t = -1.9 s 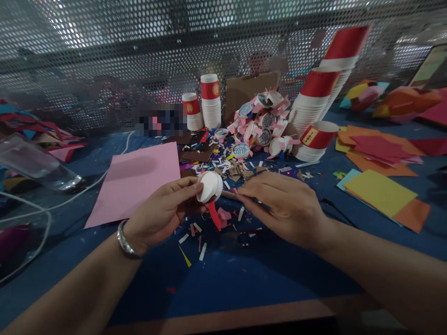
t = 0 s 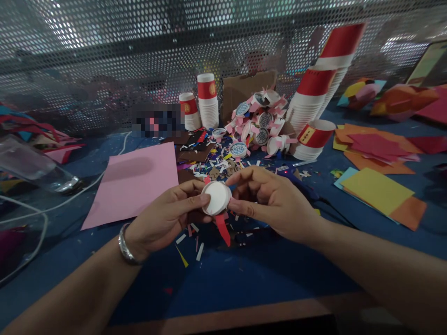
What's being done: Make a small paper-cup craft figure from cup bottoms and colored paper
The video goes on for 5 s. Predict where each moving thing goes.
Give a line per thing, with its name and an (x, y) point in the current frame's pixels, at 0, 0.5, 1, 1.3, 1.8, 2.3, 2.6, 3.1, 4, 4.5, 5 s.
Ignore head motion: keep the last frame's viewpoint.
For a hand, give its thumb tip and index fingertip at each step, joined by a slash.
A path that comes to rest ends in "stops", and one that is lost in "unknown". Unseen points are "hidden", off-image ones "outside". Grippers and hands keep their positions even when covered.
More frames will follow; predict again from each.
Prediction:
white cup-bottom figure with red strips: (216, 198) (196, 176) (198, 179) (198, 180) (202, 188) (215, 205) (218, 212) stops
small pink paper piece: (218, 183) (212, 177) (215, 183) (214, 185) (214, 200) (222, 224) hidden hidden hidden hidden hidden
small pink paper piece: hidden (221, 217) (221, 217) (221, 217) (224, 214) (232, 190) (228, 194) (227, 194) (228, 194) (230, 196) (232, 197)
left hand: (213, 196)/(215, 195) (189, 177)/(195, 173) (194, 179)/(197, 176) (196, 179)/(199, 176) (201, 183)/(207, 181) (213, 206)/(211, 198) (217, 213)/(212, 202) (216, 210)/(212, 203) (218, 211)/(212, 203) (220, 212)/(213, 202) (217, 204)/(218, 194)
right hand: (228, 203)/(227, 186) (226, 219)/(224, 216) (227, 218)/(222, 216) (226, 218)/(231, 225) (228, 213)/(229, 220) (241, 190)/(236, 192) (237, 195)/(231, 195) (237, 200)/(229, 197) (243, 193)/(235, 191) (231, 196)/(227, 190) (234, 190)/(229, 187)

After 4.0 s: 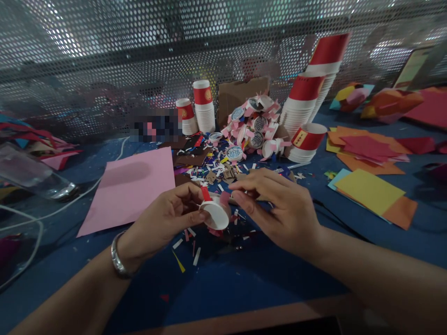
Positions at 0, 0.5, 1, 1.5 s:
white cup-bottom figure with red strips: (214, 215) (216, 216) (214, 214) (214, 228)
left hand: (214, 215)/(208, 207) (216, 216)/(210, 206) (212, 208)/(214, 198) (217, 219)/(217, 186)
right hand: (237, 197)/(230, 195) (227, 200)/(223, 194) (229, 194)/(224, 191) (217, 222)/(221, 216)

